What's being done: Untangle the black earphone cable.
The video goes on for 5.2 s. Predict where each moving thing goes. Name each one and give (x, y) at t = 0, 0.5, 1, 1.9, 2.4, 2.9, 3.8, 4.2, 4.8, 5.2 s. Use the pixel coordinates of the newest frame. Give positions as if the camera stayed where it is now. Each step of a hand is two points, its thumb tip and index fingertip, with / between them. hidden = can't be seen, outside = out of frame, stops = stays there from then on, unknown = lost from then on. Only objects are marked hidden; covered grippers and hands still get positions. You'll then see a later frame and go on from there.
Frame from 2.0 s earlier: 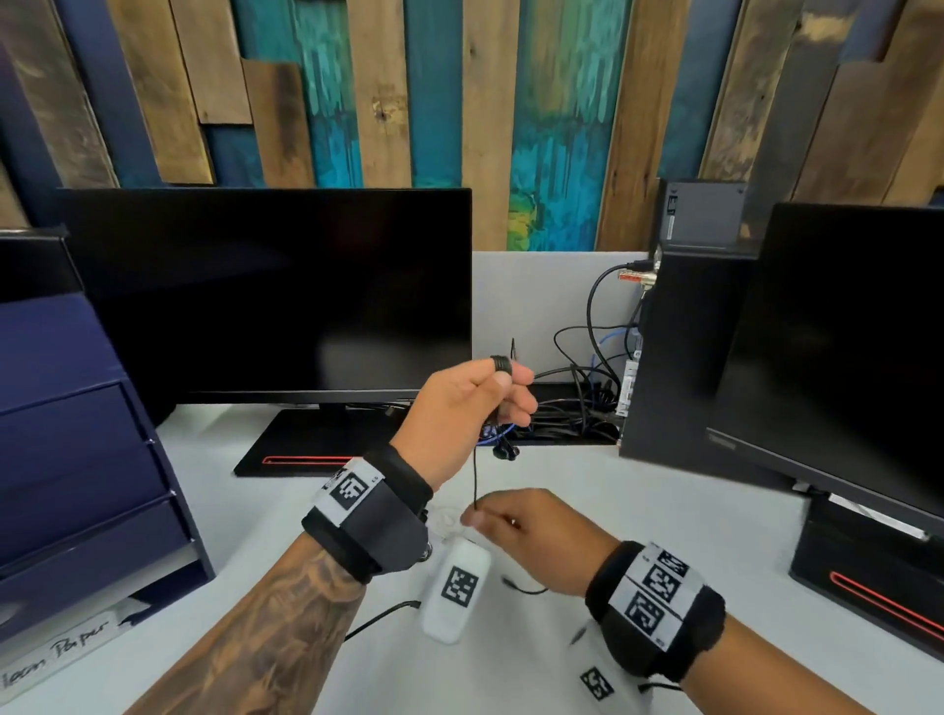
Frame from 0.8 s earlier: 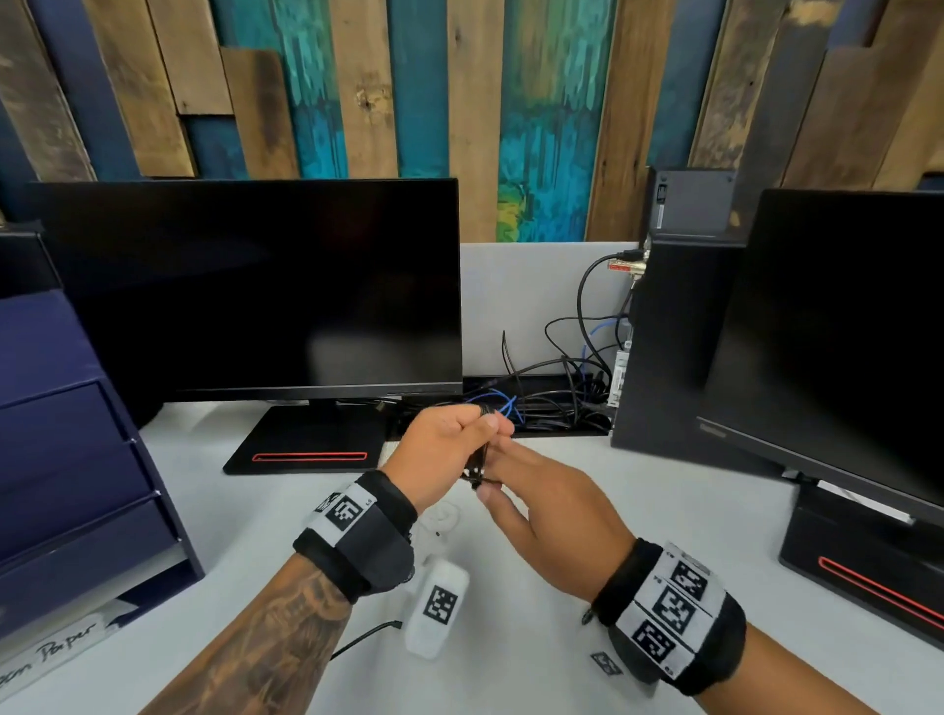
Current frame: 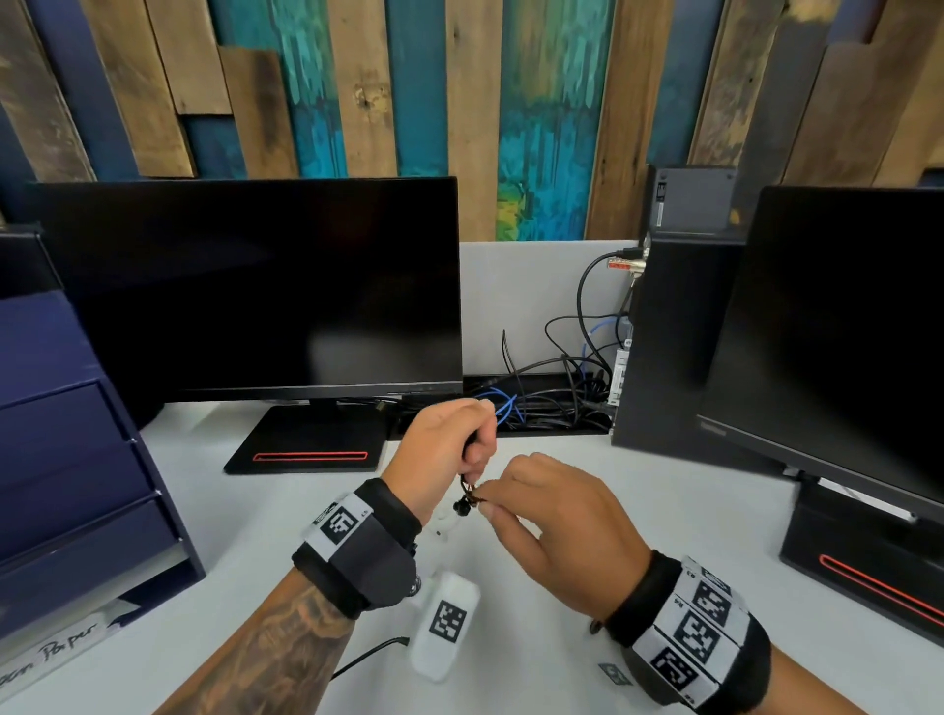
black earphones: (466, 492) (497, 462) (508, 444) (521, 420) (515, 415) (498, 416) (514, 422) (527, 418) (455, 389) (510, 407)
left hand: (483, 404)/(480, 445) (486, 395)/(463, 431) (495, 413)/(486, 454) (503, 391)/(496, 440) (500, 391)/(498, 434) (470, 372)/(468, 413) (491, 373)/(498, 414) (508, 379)/(521, 415) (415, 348)/(432, 383) (478, 358)/(490, 395)
right hand: (488, 505)/(480, 509) (531, 462)/(520, 468) (507, 470)/(501, 438) (525, 435)/(513, 414) (526, 431)/(525, 400) (572, 428)/(560, 420) (535, 429)/(531, 416) (505, 443)/(511, 431) (561, 450)/(535, 442) (536, 436)/(526, 424)

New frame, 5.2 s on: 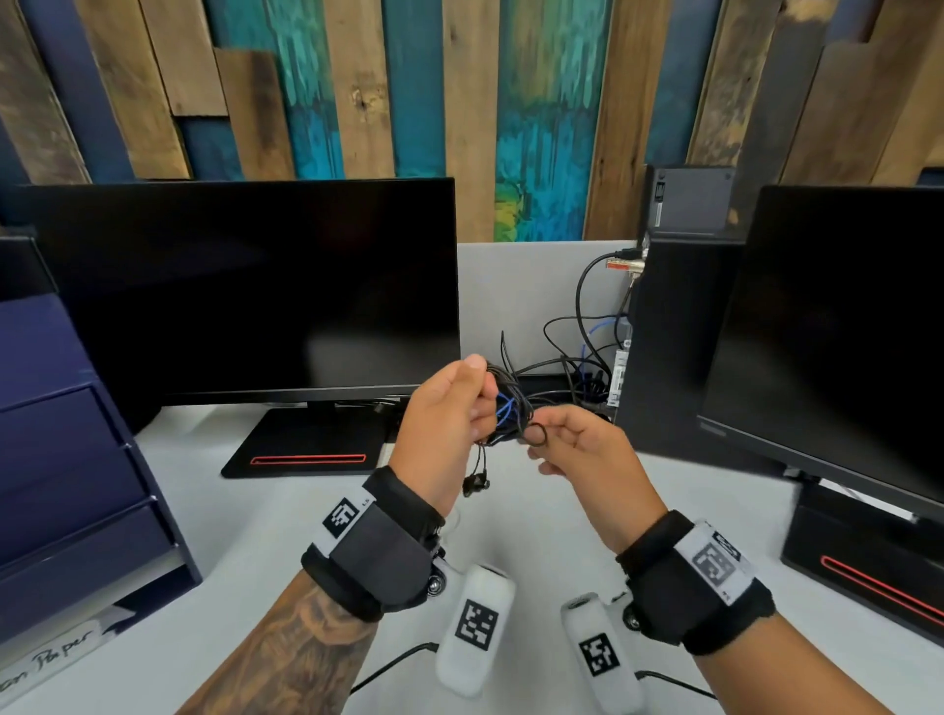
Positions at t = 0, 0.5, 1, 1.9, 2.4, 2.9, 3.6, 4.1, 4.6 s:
black earphones: (509, 410) (512, 415) (490, 396) (503, 419) (497, 417) (503, 404) (504, 415) (507, 415) (519, 406)
left hand: (476, 360)/(488, 398) (487, 368)/(500, 408) (452, 354)/(472, 388) (490, 366)/(503, 408) (479, 364)/(494, 408) (473, 357)/(489, 398) (475, 362)/(489, 405) (478, 368)/(495, 406) (491, 368)/(505, 410)
right hand: (535, 439)/(525, 426) (524, 439)/(516, 430) (526, 459)/(521, 420) (503, 410)/(505, 392) (499, 426)/(508, 417) (493, 449)/(503, 418) (500, 471)/(485, 473) (512, 450)/(498, 426) (515, 432)/(508, 431)

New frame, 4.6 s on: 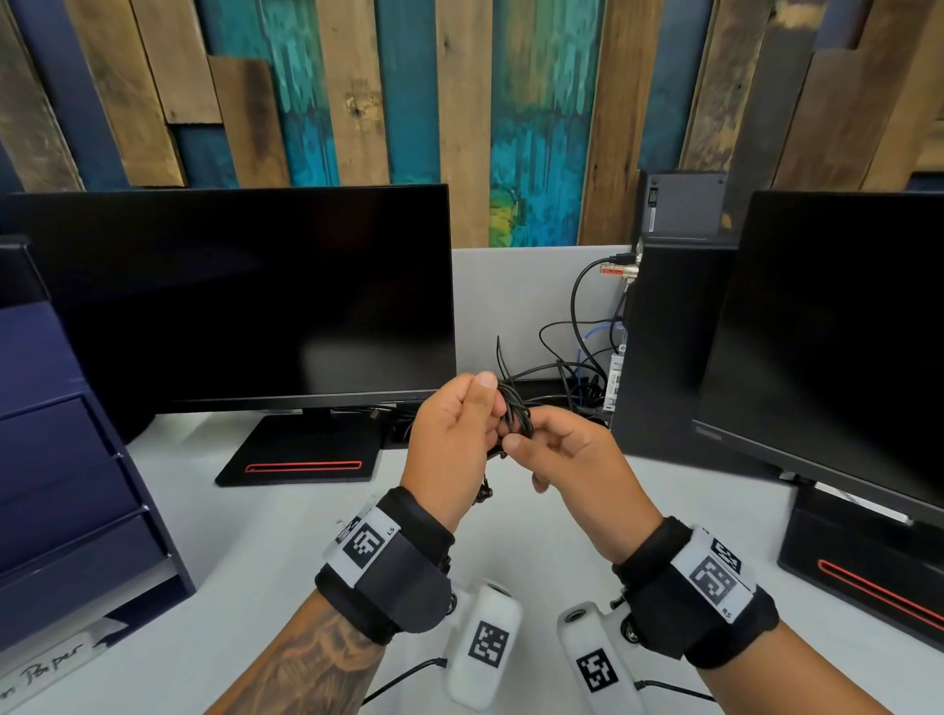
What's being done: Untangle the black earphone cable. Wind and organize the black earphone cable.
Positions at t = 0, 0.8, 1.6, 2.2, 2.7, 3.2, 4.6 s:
black earphones: (513, 413) (509, 419) (493, 433) (535, 519) (542, 533) (534, 539) (534, 539)
white earphones: (387, 516) (387, 516) (387, 516) (387, 516) (387, 516) (387, 516) (465, 519)
left hand: (485, 374)/(499, 417) (490, 383)/(499, 431) (461, 392)/(477, 420) (512, 496)/(514, 510) (515, 510)/(507, 510) (494, 484)/(493, 486) (431, 456)/(439, 469)
right hand: (510, 438)/(503, 438) (500, 433)/(495, 464) (545, 450)/(535, 443) (582, 515)/(588, 511) (575, 516)/(570, 509) (569, 499)/(562, 482) (501, 490)/(501, 507)

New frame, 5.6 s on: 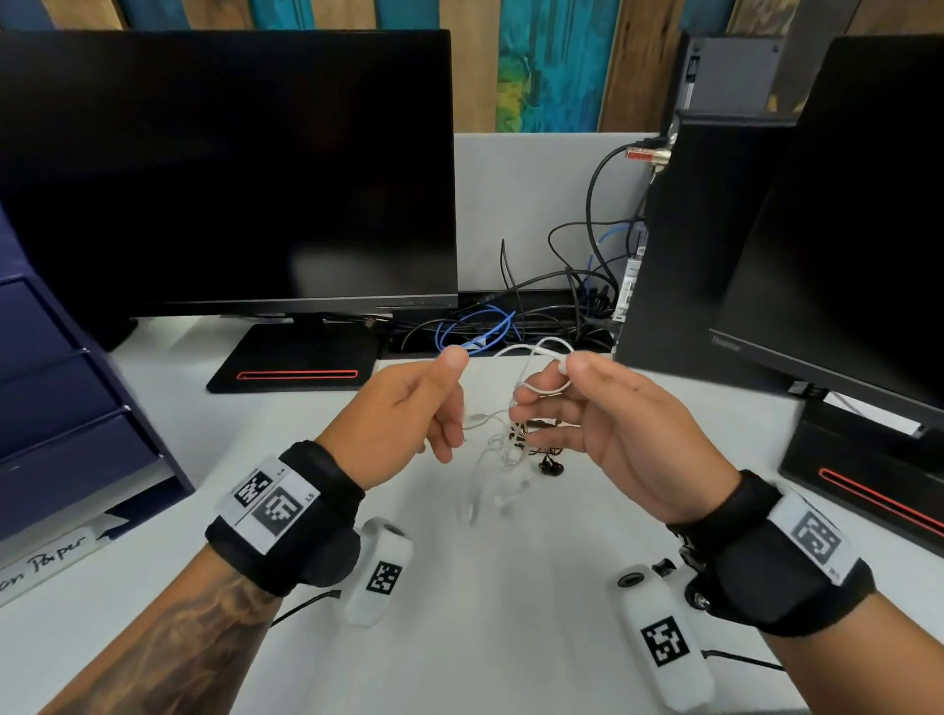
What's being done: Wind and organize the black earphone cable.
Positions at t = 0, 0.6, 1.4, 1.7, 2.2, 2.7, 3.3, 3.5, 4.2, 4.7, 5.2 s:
white earphones: (506, 435) (519, 431) (501, 416) (528, 385) (519, 407) (537, 424) (510, 440) (516, 417) (486, 405) (495, 425) (503, 431)
left hand: (468, 350)/(459, 418) (501, 435)/(503, 442) (482, 375)/(496, 373) (459, 385)/(461, 393) (401, 373)/(426, 368) (427, 360)/(444, 371) (515, 450)/(518, 406) (479, 419)/(478, 426) (446, 335)/(488, 361) (496, 408)/(502, 399) (496, 399)/(509, 410)
right hand: (570, 359)/(539, 388) (602, 331)/(576, 363) (522, 406)/(514, 407) (594, 341)/(581, 361) (589, 353)/(587, 364) (609, 357)/(602, 365) (527, 380)/(526, 384) (594, 337)/(593, 343) (528, 402)/(531, 399) (517, 413)/(515, 424) (522, 414)/(506, 390)

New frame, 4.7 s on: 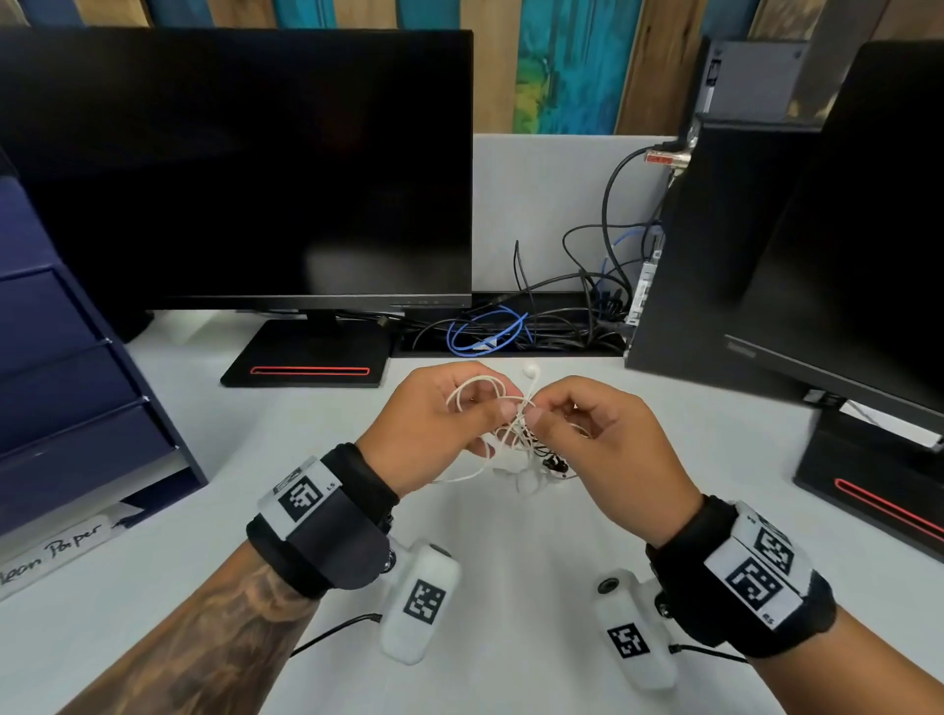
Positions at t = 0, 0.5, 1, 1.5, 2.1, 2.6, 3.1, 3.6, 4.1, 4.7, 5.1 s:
white earphones: (510, 425) (518, 431) (517, 428) (499, 424) (495, 420) (511, 425) (510, 403) (439, 391) (476, 421) (528, 404) (510, 396)
left hand: (511, 408)/(517, 399) (511, 399)/(524, 411) (510, 406)/(519, 399) (474, 387)/(499, 388) (442, 367)/(471, 364) (518, 410)/(520, 395) (465, 378)/(475, 385) (418, 331)/(425, 333) (474, 367)/(481, 367) (508, 379)/(488, 401) (509, 406)/(523, 410)
right hand: (532, 414)/(530, 424) (537, 415)/(521, 391) (532, 403)/(520, 398) (528, 421)/(541, 420) (545, 418)/(533, 399) (536, 416)/(538, 415) (595, 355)/(595, 354) (528, 439)/(533, 454) (521, 433)/(509, 401) (533, 423)/(542, 416) (534, 412)/(534, 412)

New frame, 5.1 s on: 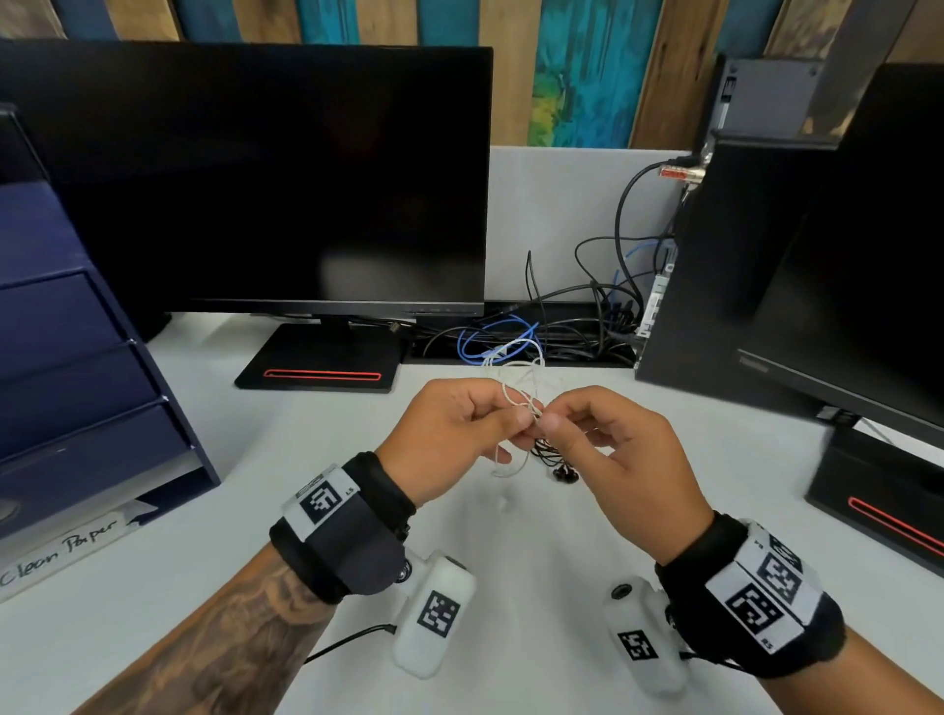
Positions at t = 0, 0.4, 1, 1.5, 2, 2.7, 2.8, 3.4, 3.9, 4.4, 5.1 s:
white earphones: (522, 405) (529, 425) (584, 496) (533, 448) (521, 427) (480, 428) (479, 421) (520, 407) (541, 433) (532, 422) (543, 423)
left hand: (520, 415)/(534, 420) (528, 405)/(539, 427) (477, 381)/(485, 379) (511, 410)/(519, 417) (496, 392)/(495, 396) (474, 372)/(477, 381) (467, 374)/(471, 383) (465, 371)/(469, 379) (534, 435)/(536, 438) (520, 405)/(524, 415) (511, 392)/(528, 423)
right hand: (545, 422)/(545, 422) (537, 435)/(552, 429) (590, 375)/(589, 383) (589, 377)/(588, 384) (564, 405)/(570, 406) (586, 406)/(578, 405) (599, 381)/(596, 380) (571, 407)/(601, 430) (580, 405)/(612, 420) (542, 444)/(537, 414) (560, 421)/(550, 405)

